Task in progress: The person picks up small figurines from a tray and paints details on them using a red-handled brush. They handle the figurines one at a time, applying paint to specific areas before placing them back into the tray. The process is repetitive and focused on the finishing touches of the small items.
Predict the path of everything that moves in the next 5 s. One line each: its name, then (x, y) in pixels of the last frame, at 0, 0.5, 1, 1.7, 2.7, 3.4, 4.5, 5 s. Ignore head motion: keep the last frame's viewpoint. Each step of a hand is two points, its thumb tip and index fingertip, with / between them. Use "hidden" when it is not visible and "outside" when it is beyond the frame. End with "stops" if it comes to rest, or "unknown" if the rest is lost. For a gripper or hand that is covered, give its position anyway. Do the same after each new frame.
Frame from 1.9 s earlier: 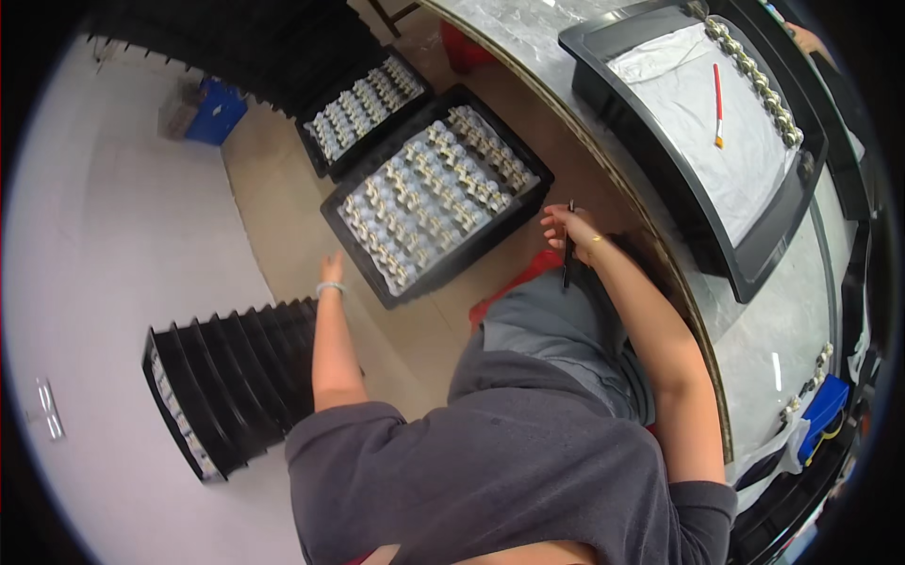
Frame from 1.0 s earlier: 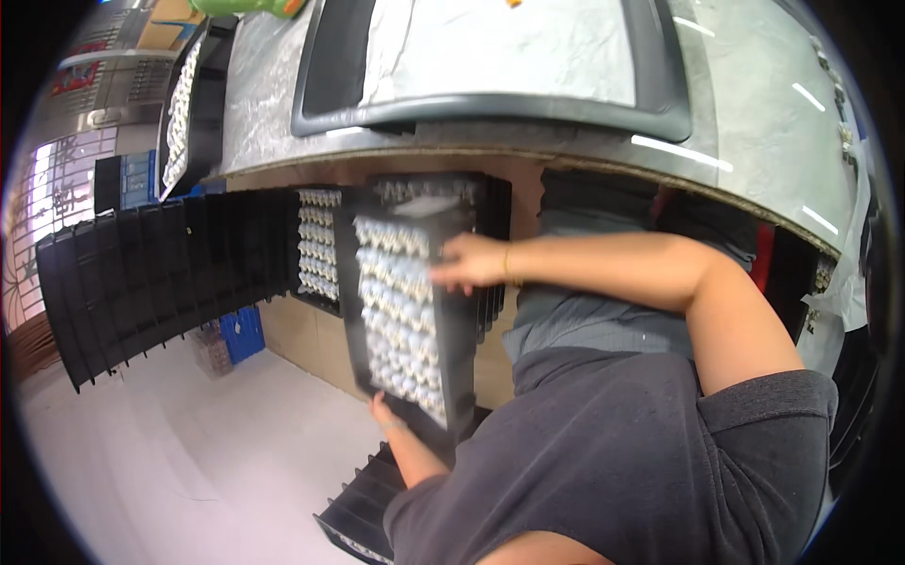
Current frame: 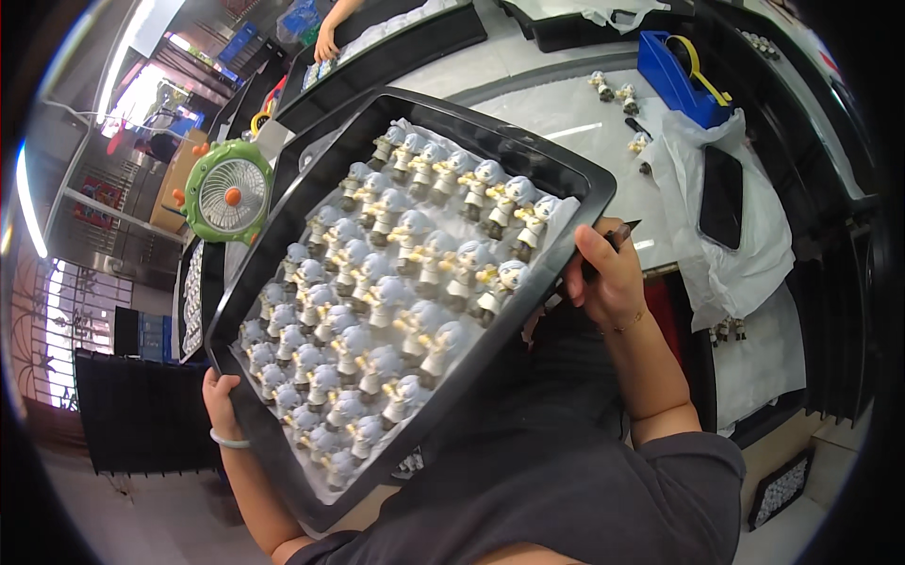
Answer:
black tray of figurines: (396, 294) (403, 272) (401, 247) (477, 175) (542, 167) (525, 166) (527, 181) (527, 181)
black pointed hand tool: (591, 257) (608, 219) hidden hidden (673, 138) (640, 119) (505, 106) (504, 96)
blue-haired figurine: (392, 141) (380, 131) (360, 109) (377, 76) (433, 92) (399, 104) (388, 109) (384, 163)
blue-haired figurine: (410, 150) (399, 141) (382, 111) (397, 73) (447, 88) (413, 97) (441, 93) (441, 93)
blue-haired figurine: (431, 160) (421, 148) (405, 111) (420, 71) (469, 82) (432, 88) (459, 86) (459, 86)
blue-haired figurine: (455, 171) (448, 156) (436, 112) (445, 71) (496, 77) (459, 79) (477, 76) (477, 76)
blue-haired figurine: (482, 185) (477, 166) (465, 114) (468, 70) (519, 72) (479, 73) (496, 67) (496, 67)
blue-haired figurine: (509, 202) (507, 177) (493, 118) (492, 68) (542, 66) (502, 65) (517, 63) (517, 63)
blue-haired figurine: (537, 222) (538, 196) (521, 123) (516, 70) (565, 64) (523, 60) (536, 59) (536, 59)
left hand: (233, 379)/(231, 370) (257, 385)/(232, 365) (292, 389)/(246, 365) (425, 334)/(378, 331) (490, 317)/(457, 304) (442, 337)/(396, 290) (377, 103)/(391, 86) (409, 196)/(373, 123)
right hand: (577, 228)/(577, 272) (593, 191)/(573, 225) (565, 102)/(565, 125) (589, 167)/(584, 148) (652, 154)/(643, 126) (625, 137)/(608, 113) (468, 78)/(463, 83) (464, 72)/(459, 82)

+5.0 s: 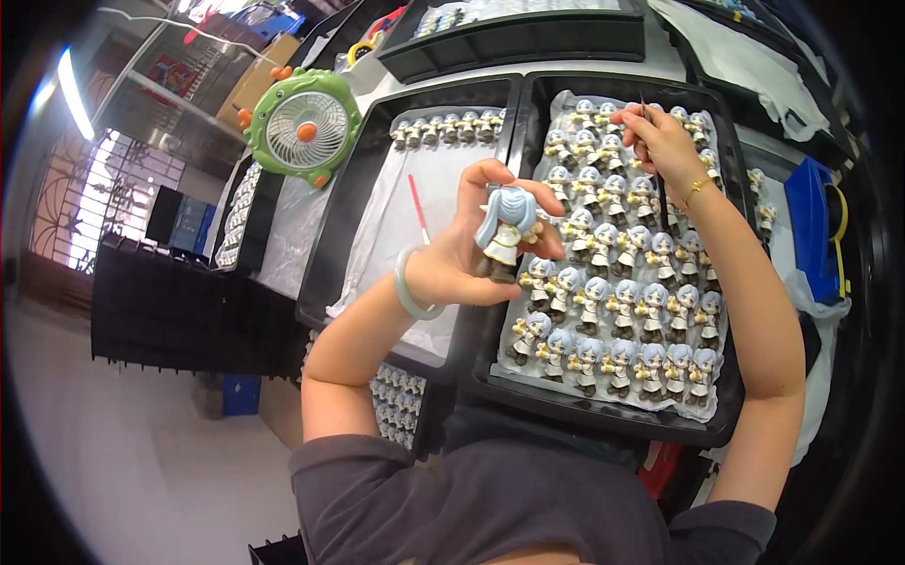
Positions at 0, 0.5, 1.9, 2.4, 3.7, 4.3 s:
black pointed hand tool: (658, 167) (653, 156) (669, 172) (656, 171) hidden (617, 241)
blue-haired figurine: (506, 233) (531, 265) (387, 164) stops
blue-haired figurine: (581, 113) (581, 113) (581, 113) (581, 113) hidden (431, 241)
left hand: (522, 292)/(510, 172) (528, 298)/(550, 217) (385, 184)/(394, 151) (381, 178)/(375, 137) (570, 87)/(581, 70) (467, 306)/(471, 193)
right hand: (625, 116)/(614, 122) (622, 125)/(615, 134) (651, 114)/(630, 132) (634, 115)/(616, 137) (632, 98)/(618, 120) (595, 166)/(576, 199)

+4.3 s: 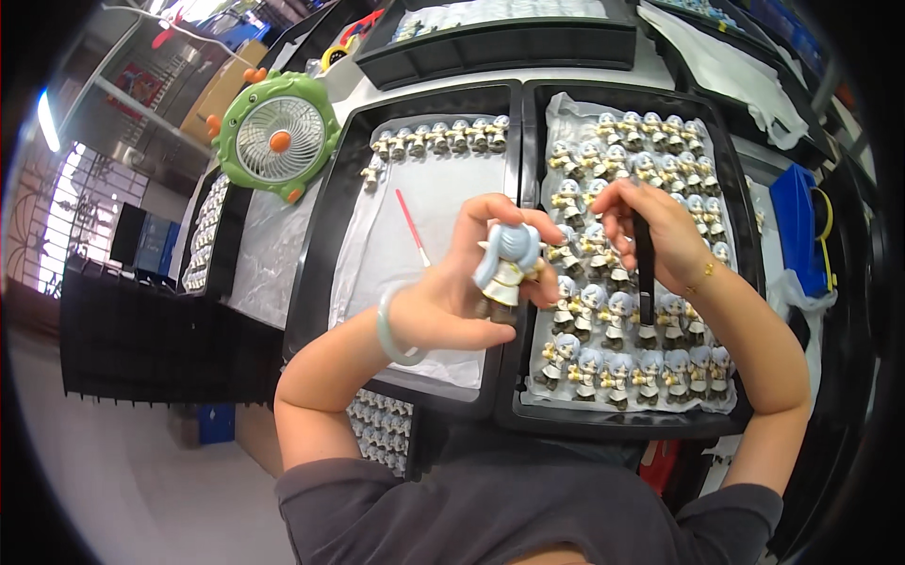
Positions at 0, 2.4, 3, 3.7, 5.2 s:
black pointed hand tool: (643, 254) (654, 217) (659, 235) (665, 214) (655, 217)
blue-haired figurine: (506, 268) (389, 176) stops
blue-haired figurine: (608, 127) (608, 127) (582, 143) (509, 189) (401, 162)
left hand: (515, 334)/(516, 207) (379, 197)/(394, 160) (600, 120)/(605, 113) (493, 235)/(517, 140) (408, 183)/(392, 146)
right hand: (622, 179)/(601, 212) (632, 157)/(617, 185) (614, 212)/(623, 242) (630, 191)/(631, 205) (624, 200)/(626, 212)

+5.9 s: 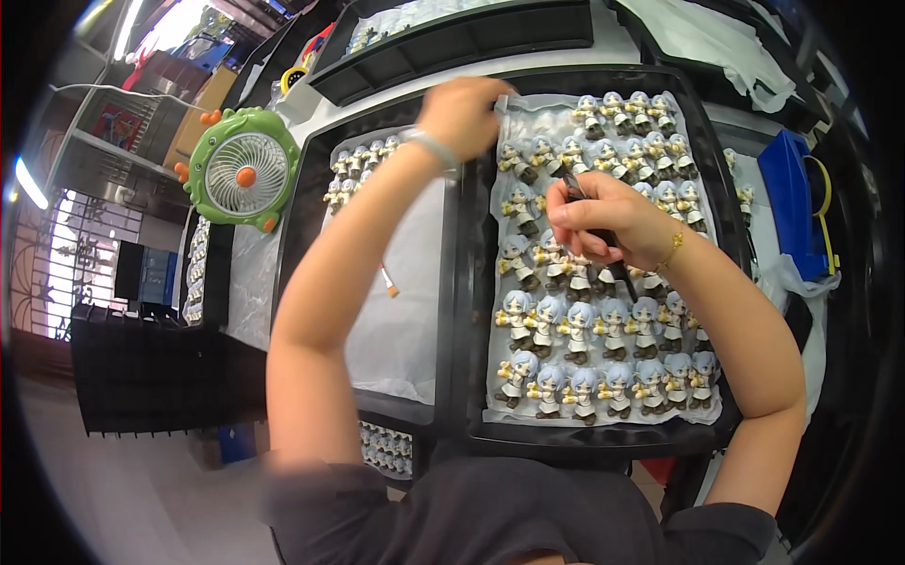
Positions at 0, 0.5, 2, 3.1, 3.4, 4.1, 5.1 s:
black pointed hand tool: (601, 233) (610, 213) (599, 214) (602, 220) (585, 237) (631, 182) (627, 195)
blue-haired figurine: (588, 114) (554, 96) (440, 303) (381, 190) stops
blue-haired figurine: (614, 112) (614, 112) (614, 112) (614, 112) (614, 112) (516, 129) (437, 309)
left hand: (489, 115)/(501, 93) (543, 93)/(552, 76) (445, 331)/(439, 257) (382, 214)/(385, 167) (463, 123)/(469, 83) (511, 118)/(523, 97) (461, 348)/(450, 258)
right hand: (554, 219)/(564, 233) (567, 185)/(576, 204) (577, 187)/(585, 205) (565, 200)/(569, 215) (540, 227)/(547, 234) (600, 144)/(603, 160) (606, 144)/(610, 161)

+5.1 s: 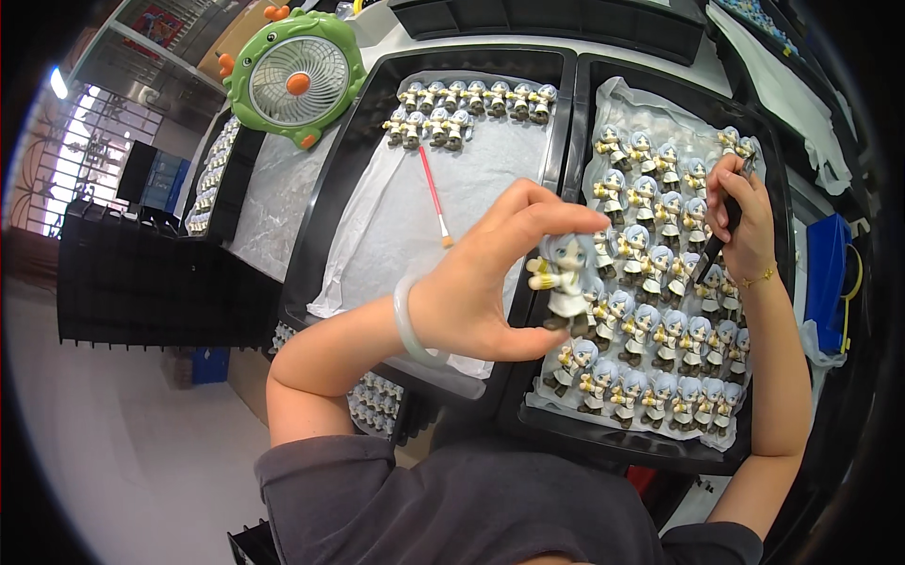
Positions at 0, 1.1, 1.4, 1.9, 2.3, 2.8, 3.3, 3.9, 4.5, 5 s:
blue-haired figurine: (566, 280) (485, 139) (473, 133) (480, 128) stops
blue-haired figurine: (728, 141) (728, 141) (728, 141) (698, 120) (662, 98) (563, 236) (564, 249) (567, 267) (487, 123) (495, 134)
left hand: (558, 327)/(593, 228) (482, 159)/(490, 113) (465, 153)/(482, 106) (725, 138)/(726, 126) (658, 83)/(665, 75) (544, 301)/(577, 170) (551, 280)/(590, 195) (572, 310)/(571, 215) (496, 154)/(488, 98) (471, 151)/(491, 111)
right hand: (723, 171)/(719, 186) (716, 173)/(713, 188) (703, 174)/(703, 189) (709, 188)/(701, 210) (716, 175)/(709, 197) (699, 176)/(696, 197) (706, 173)/(704, 193) (707, 176)/(705, 196) (697, 178)/(698, 197) (697, 179)/(697, 200)

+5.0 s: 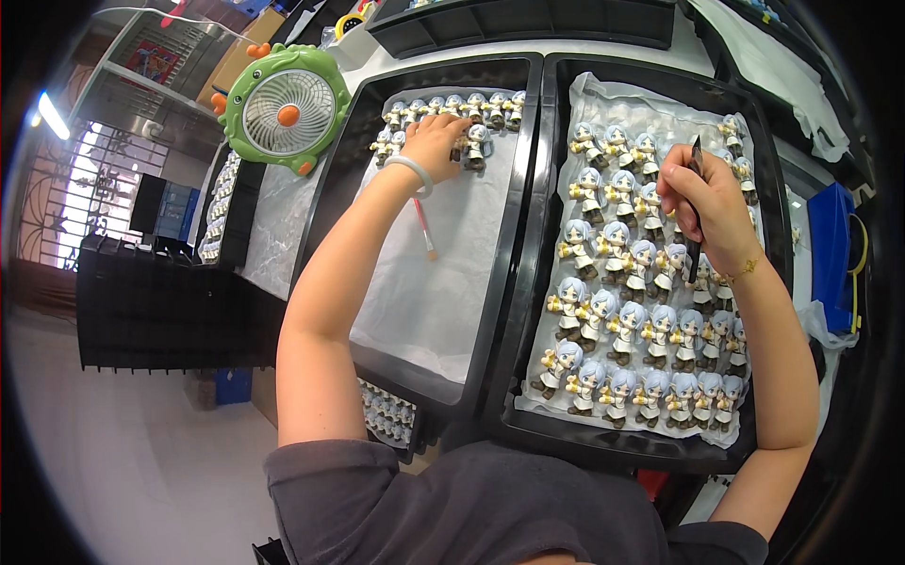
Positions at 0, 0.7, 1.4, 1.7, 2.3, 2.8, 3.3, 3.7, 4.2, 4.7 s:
black pointed hand tool: (696, 212) (692, 212) (692, 215) (717, 210) (712, 208) (690, 220) (689, 218) (690, 219) (692, 219) (681, 221)
red-handled brush: (423, 222) (423, 222) (423, 222) (423, 222) (423, 222) (423, 222) (423, 222) (423, 222) (423, 222) (410, 197)
blue-haired figurine: (731, 133) (731, 133) (731, 133) (731, 133) (578, 154) (466, 264) (454, 266) (387, 156) (485, 144) (509, 142)
left hand: (456, 164)/(471, 123) (480, 169)/(489, 124) (703, 122)/(709, 114) (729, 131)/(728, 114) (539, 221)/(560, 108) (492, 340)/(510, 200) (509, 306)/(499, 217) (456, 168)/(436, 114) (501, 163)/(506, 118) (417, 219)/(403, 200)
right hand: (666, 166)/(670, 188) (658, 167)/(663, 188) (652, 197)/(661, 216) (686, 174)/(684, 193) (692, 174)/(687, 196) (674, 186)/(672, 205) (678, 184)/(674, 203) (677, 184)/(673, 203) (683, 182)/(678, 200) (649, 215)/(653, 225)

